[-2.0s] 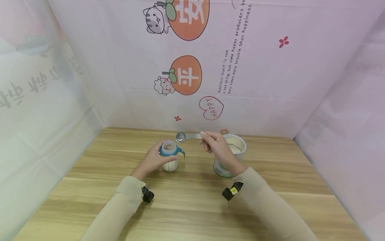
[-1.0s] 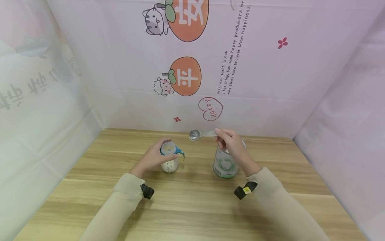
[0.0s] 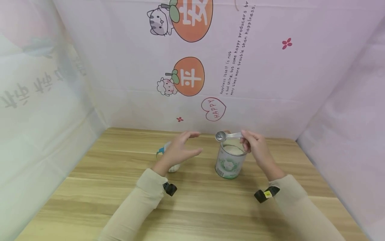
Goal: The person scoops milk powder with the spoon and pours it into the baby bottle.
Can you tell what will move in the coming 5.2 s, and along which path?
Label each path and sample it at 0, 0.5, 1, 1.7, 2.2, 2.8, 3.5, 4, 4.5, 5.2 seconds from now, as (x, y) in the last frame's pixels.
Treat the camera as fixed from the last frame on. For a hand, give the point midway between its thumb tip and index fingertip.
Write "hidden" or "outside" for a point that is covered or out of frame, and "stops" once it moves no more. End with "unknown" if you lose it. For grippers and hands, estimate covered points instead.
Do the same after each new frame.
metal measuring spoon: (229, 136) (238, 139) (240, 143) (239, 143) (237, 144) (231, 144) (227, 144) (229, 146) (233, 146) (241, 144)
left hand: (204, 141) (221, 146) (233, 148) (237, 145) stops
right hand: (246, 137) (255, 141) (255, 144) (248, 143) (247, 146) (239, 146) (231, 148) (235, 146) (242, 143) (254, 143)

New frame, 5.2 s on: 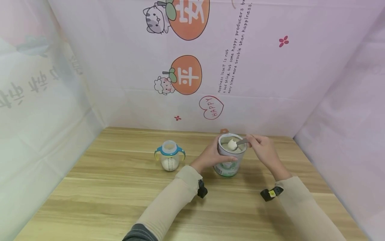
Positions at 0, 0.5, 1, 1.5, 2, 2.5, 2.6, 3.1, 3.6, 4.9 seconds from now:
metal measuring spoon: (239, 143) (239, 143) (238, 144) (238, 144) (239, 143) (238, 139) (237, 138) (228, 135) (216, 134) (186, 138)
left hand: (236, 146) (236, 146) (235, 146) (236, 145) (235, 145) (229, 144) (227, 144) (217, 139) (202, 136) (178, 149)
right hand: (252, 141) (252, 142) (254, 143) (254, 143) (254, 142) (254, 139) (253, 138) (245, 134) (233, 133) (200, 137)

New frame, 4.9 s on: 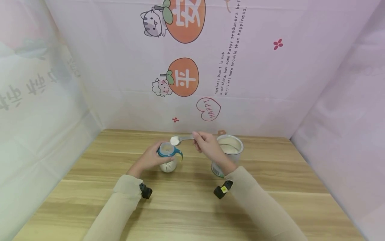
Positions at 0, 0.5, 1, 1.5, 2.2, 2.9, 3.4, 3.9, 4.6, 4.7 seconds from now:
metal measuring spoon: (183, 139) (176, 140) (172, 143) (171, 145) (173, 148) (173, 147) (174, 147) (175, 144) (185, 136) (187, 136)
right hand: (197, 138) (188, 141) (184, 144) (181, 149) (181, 152) (182, 152) (184, 151) (188, 148) (199, 138) (202, 138)

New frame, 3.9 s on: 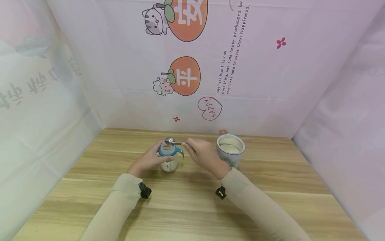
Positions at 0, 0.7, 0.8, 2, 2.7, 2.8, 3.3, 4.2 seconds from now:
metal measuring spoon: (176, 143) (186, 135) (188, 135) (218, 134) (232, 136) (235, 137) (236, 140) (237, 142)
left hand: (175, 150) (175, 150) (175, 150) (176, 149) (183, 139) (188, 138) (213, 143) (232, 144)
right hand: (189, 147) (201, 138) (203, 137) (235, 135) (249, 136) (250, 136) (250, 141) (248, 142)

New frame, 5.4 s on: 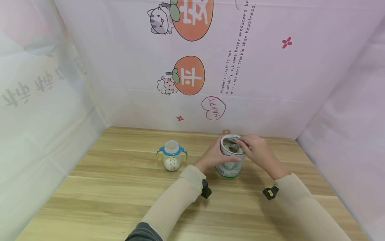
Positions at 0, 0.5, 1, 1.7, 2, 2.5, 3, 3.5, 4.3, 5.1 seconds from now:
right hand: (241, 143) (237, 146) (236, 150) (234, 142) (237, 139) (243, 136) (246, 136) (248, 136) (249, 136) (252, 136)

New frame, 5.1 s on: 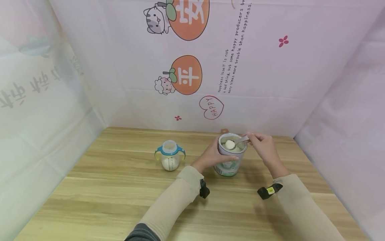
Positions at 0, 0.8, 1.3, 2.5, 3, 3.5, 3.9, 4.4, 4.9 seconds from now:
metal measuring spoon: (237, 141) (238, 138) (233, 135) (210, 133) (200, 135) (189, 135) (181, 136) (177, 139) (174, 143)
left hand: (236, 146) (235, 144) (224, 140) (185, 140) (179, 148) stops
right hand: (250, 135) (251, 132) (245, 129) (223, 126) (212, 127) (200, 128) (192, 129) (187, 132) (181, 138)

